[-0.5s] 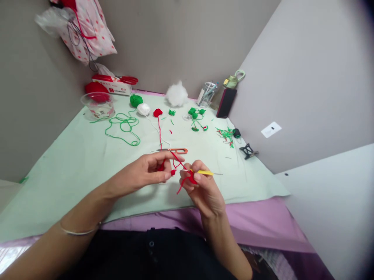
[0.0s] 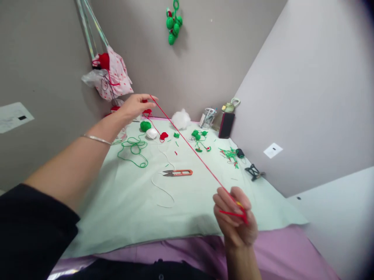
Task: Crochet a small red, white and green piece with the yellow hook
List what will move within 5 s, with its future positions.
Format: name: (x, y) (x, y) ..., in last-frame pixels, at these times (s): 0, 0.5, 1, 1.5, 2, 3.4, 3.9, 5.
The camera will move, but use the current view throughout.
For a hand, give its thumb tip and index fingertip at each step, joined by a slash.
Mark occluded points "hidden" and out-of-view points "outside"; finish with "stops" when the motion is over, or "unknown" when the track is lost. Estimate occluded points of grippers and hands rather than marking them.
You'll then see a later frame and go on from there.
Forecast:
yellow-handled crochet hook: (240, 205) (233, 191) (246, 204) (226, 204) (222, 200) (221, 207) (232, 201) (228, 197)
small red crochet piece with trailing yarn: (243, 215) (219, 191) (224, 198) (204, 193) (200, 188) (197, 189) (193, 191) (198, 192)
right hand: (249, 211)/(249, 213) (221, 191)/(222, 191) (225, 198)/(229, 198) (203, 193)/(208, 193) (202, 188)/(206, 188) (203, 190)/(200, 184) (212, 194)/(202, 188) (210, 189)/(202, 188)

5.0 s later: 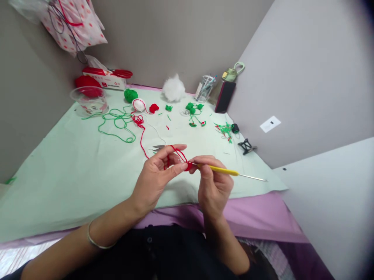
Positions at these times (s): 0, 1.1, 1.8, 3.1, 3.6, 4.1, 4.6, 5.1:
yellow-handled crochet hook: (222, 170) (225, 168) (223, 163) (233, 179) (229, 190) (227, 189) (221, 197) (202, 202)
right hand: (202, 163)/(194, 162) (215, 161)/(206, 161) (210, 160)/(202, 160) (209, 172)/(198, 168) (203, 174)/(194, 169) (202, 174)/(193, 169) (197, 179)/(191, 171) (193, 175)/(186, 169)

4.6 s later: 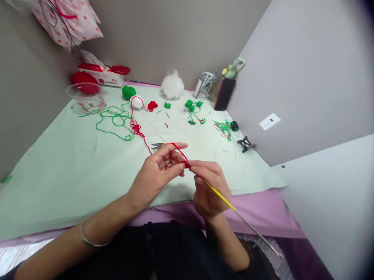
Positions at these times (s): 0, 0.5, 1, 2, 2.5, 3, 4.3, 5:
yellow-handled crochet hook: (219, 194) (201, 200) (220, 172) (220, 163) (213, 156) (194, 195) (211, 176) (219, 171)
right hand: (196, 177)/(189, 168) (192, 172)/(184, 166) (194, 165)/(187, 161) (199, 160)/(192, 158) (204, 155)/(195, 157) (186, 172)/(179, 165) (191, 165)/(184, 160) (197, 162)/(192, 158)

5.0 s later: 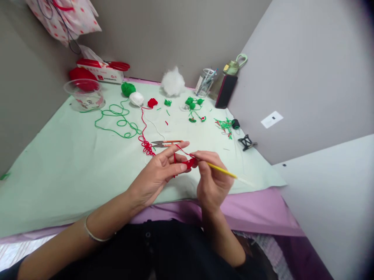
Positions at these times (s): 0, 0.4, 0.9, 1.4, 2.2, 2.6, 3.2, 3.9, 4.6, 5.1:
yellow-handled crochet hook: (220, 169) (215, 183) (220, 167) (227, 164) (207, 172) (217, 156) (226, 163) (222, 164) (213, 165) (221, 162)
small red crochet piece with trailing yarn: (191, 164) (184, 163) (187, 164) (183, 161) (186, 162) stops
left hand: (190, 164)/(190, 144) (189, 160)/(187, 143) (191, 162)/(191, 148) (186, 158)/(188, 148) (188, 158)/(186, 140) (188, 161)/(191, 144) (187, 158)/(188, 145) (187, 158)/(189, 146) (191, 161)/(191, 145) (188, 159)/(187, 148)
right hand: (198, 160)/(193, 156) (194, 168)/(186, 163) (200, 160)/(191, 158) (209, 159)/(201, 158) (193, 160)/(186, 156) (208, 153)/(199, 155) (206, 160)/(196, 158) (204, 158)/(197, 156) (198, 158)/(192, 156) (206, 158)/(198, 157)

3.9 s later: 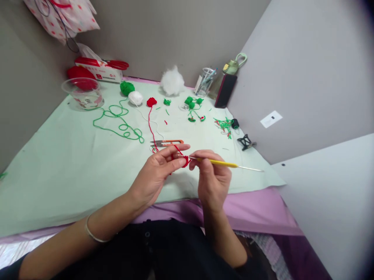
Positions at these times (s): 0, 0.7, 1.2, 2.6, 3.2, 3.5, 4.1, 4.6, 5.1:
yellow-handled crochet hook: (222, 163) (214, 165) (222, 161) (212, 185) (225, 165) (221, 169) (224, 160) (233, 179) (236, 184)
left hand: (187, 158)/(189, 146) (191, 161)/(191, 144) (188, 159)/(187, 147) (186, 161)/(188, 159) (185, 160)/(186, 144) (190, 162)/(188, 140) (190, 166)/(191, 147) (188, 162)/(187, 147) (191, 162)/(189, 143)
right hand: (205, 158)/(197, 156) (198, 158)/(192, 156) (207, 158)/(198, 156) (193, 170)/(185, 165) (207, 160)/(200, 158) (200, 162)/(193, 160) (212, 157)/(204, 159) (210, 169)/(201, 164) (216, 171)/(207, 165)

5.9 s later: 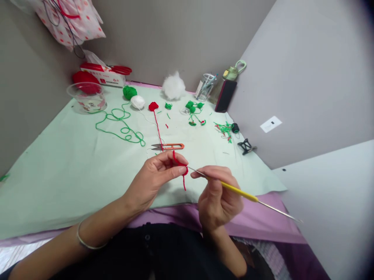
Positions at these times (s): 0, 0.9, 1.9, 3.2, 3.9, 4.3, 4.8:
yellow-handled crochet hook: (238, 191) (231, 201) (225, 186) hidden (222, 166) (216, 162) (213, 160)
left hand: (190, 167)/(185, 163) (192, 168)/(185, 165) (191, 170)/(188, 153) (189, 166)/(189, 150) (189, 171)/(192, 150) (187, 169)/(193, 154) (184, 171)/(195, 159)
right hand: (215, 177)/(204, 172) (206, 183)/(198, 175) (207, 176)/(200, 171) unknown

